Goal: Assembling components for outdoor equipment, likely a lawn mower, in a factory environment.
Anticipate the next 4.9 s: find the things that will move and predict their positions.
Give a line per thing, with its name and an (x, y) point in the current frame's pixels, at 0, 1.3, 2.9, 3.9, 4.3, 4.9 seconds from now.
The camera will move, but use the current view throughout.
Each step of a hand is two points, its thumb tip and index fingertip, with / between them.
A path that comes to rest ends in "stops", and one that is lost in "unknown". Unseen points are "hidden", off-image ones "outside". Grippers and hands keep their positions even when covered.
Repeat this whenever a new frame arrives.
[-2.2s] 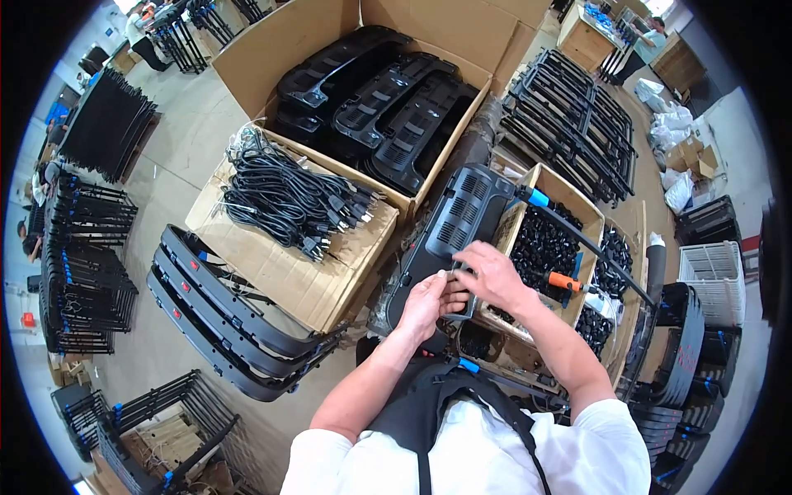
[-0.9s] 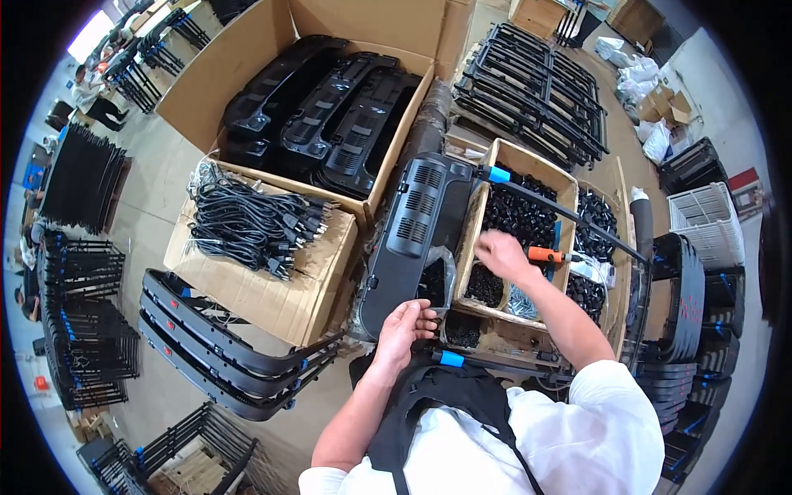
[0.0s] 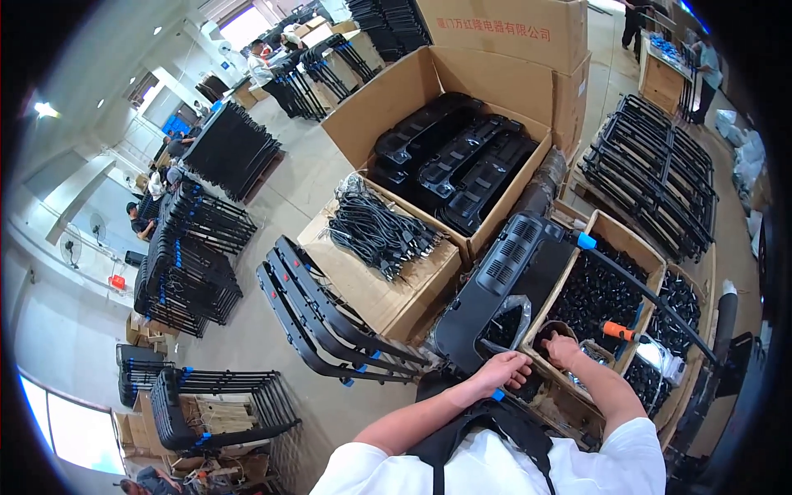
orange pneumatic screwdriver: (618, 332) (618, 332) (619, 310) (544, 303) (539, 290) (531, 220)
handful of small black screws: hidden (551, 337) hidden (516, 310) (517, 302) hidden
left hand: (525, 357)/(529, 364) (551, 325)/(562, 328) (524, 341)/(527, 349) (514, 294)/(522, 298) (513, 287)/(524, 289) (519, 301)/(529, 304)
right hand: (551, 357)/(543, 345) (551, 344)/(550, 331) (604, 309)/(615, 304) (539, 313)/(556, 288) (537, 301)/(555, 278) (529, 231)/(542, 212)

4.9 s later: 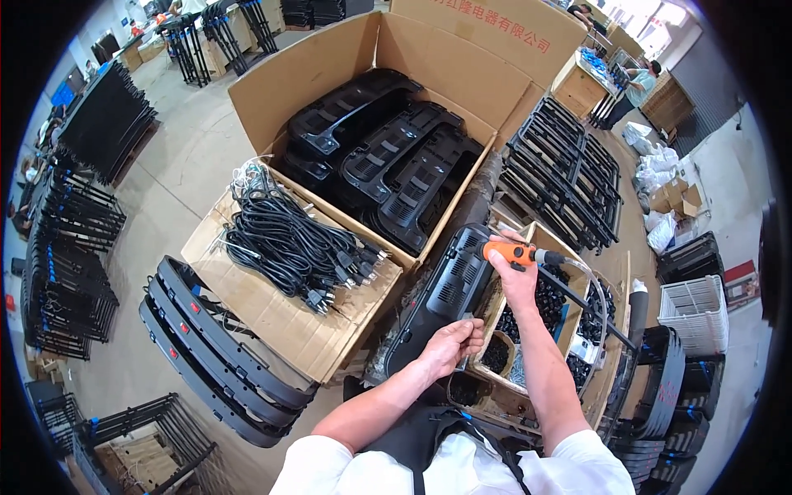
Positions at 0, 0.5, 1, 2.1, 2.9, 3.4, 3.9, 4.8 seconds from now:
orange pneumatic screwdriver: (511, 252) (496, 235) (489, 221) (513, 273) (498, 255) (483, 240) (501, 313) (490, 349)
handful of small black screws: hidden hidden hidden (454, 288) hidden hidden hidden (429, 354)
left hand: (470, 323)/(479, 324) (464, 314)/(473, 315) (456, 292)/(467, 294) (448, 270)/(460, 270) (468, 315)/(479, 322) (458, 343)/(468, 346) (427, 333)/(439, 338) (423, 337)/(435, 336)
right hand: (492, 255)/(505, 234) (478, 241)/(486, 221) (469, 234)/(475, 218) (495, 278)/(503, 253) (480, 259)/(489, 236) (465, 252)/(469, 237) (482, 318)/(488, 288) (473, 356)/(478, 325)

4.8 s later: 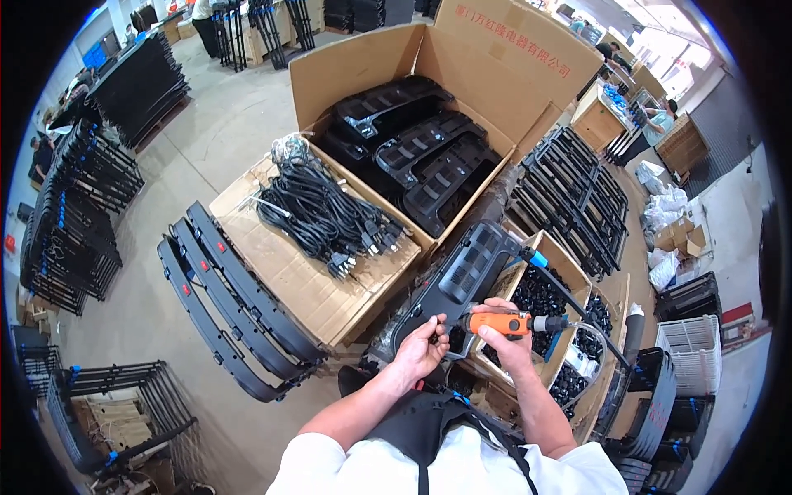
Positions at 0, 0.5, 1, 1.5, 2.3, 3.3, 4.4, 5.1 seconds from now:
black tube frame with vented plastic console: (455, 287) (455, 287) (455, 287) (455, 287) (455, 287) (455, 287) (455, 287) (436, 283)
orange pneumatic screwdriver: (499, 323) (483, 310) (470, 306) (459, 297) (484, 329) (454, 324) (568, 464) (487, 425)
left hand: (432, 318)/(444, 318) (447, 334)/(459, 335) (440, 340)/(450, 342) (431, 332)/(443, 334) (419, 321)/(431, 319) (431, 328)/(443, 326) (508, 319)/(513, 324) (474, 407)/(457, 400)
right hand: (482, 330)/(488, 303) (463, 316)/(471, 289) (450, 312)/(456, 285) (440, 306)/(443, 285) (461, 336)/(469, 306) (432, 329)/(433, 310) (561, 460)/(575, 453) (494, 421)/(491, 421)

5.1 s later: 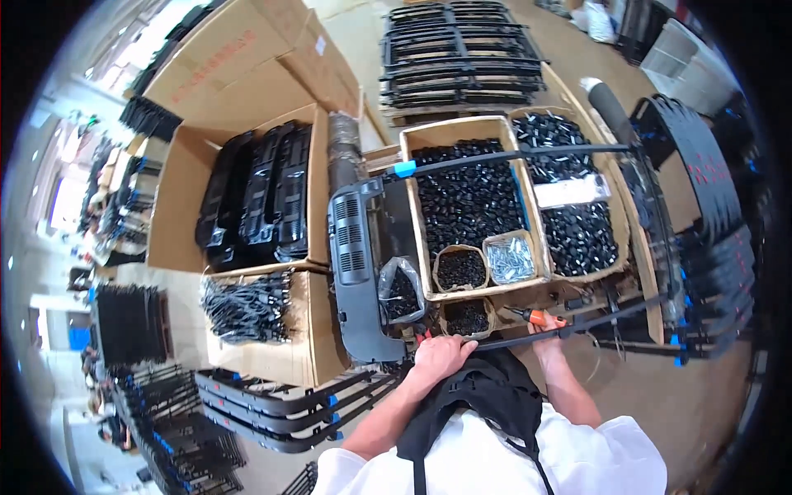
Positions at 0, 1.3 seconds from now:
black tube frame with vented plastic console: (356, 272) (375, 269)
orange pneumatic screwdriver: (544, 319) (514, 322)
right hand: (546, 313)/(545, 314) (452, 149)/(469, 158)

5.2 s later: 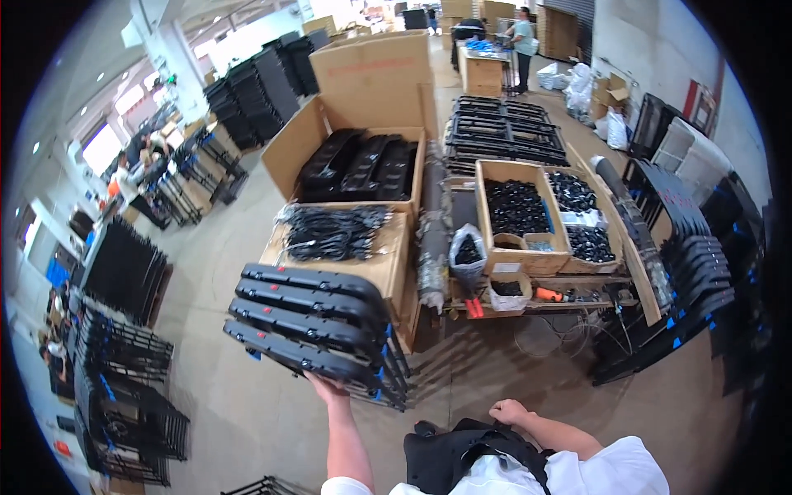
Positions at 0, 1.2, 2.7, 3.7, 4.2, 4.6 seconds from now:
open black tube frame with blue tape: hidden (698, 312) (674, 400) (679, 293) (575, 225) (537, 228)
left hand: (301, 372)/(316, 359) (530, 343)/(525, 349) (693, 396)/(688, 391) (647, 308)/(647, 304) (453, 255)/(455, 263) (421, 263)/(419, 268)
right hand: (491, 414)/(491, 412) (644, 369)/(640, 374) (640, 421)/(630, 424) (671, 374)/(662, 371) (685, 269)/(682, 273) (647, 249)/(644, 253)

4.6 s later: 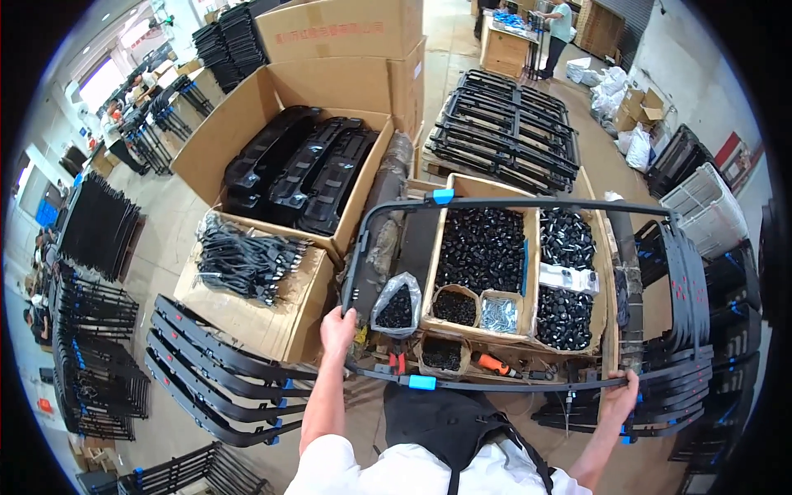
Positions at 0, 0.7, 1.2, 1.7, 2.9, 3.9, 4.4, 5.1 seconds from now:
open black tube frame with blue tape: (514, 295) (535, 316) (581, 325) (581, 325) (612, 361) (613, 357) (587, 344) (605, 316)
black pneumatic tool with air hose: hidden (579, 391) (560, 389) (578, 394) (649, 429) (643, 428) (643, 430) (658, 365)
left hand: (355, 310)/(355, 314) (334, 304)/(318, 297) (421, 320)/(420, 313) (541, 356)/(542, 349) (667, 393)/(662, 398) (660, 398)/(657, 400) (663, 401)/(658, 403) (676, 330)/(673, 334)
right hand: (633, 374)/(627, 376) (556, 407)/(554, 400) (554, 385)/(567, 381) (569, 402)/(578, 396) (652, 409)/(647, 417) (645, 411)/(643, 414) (640, 417)/(638, 424) (660, 347)/(657, 356)

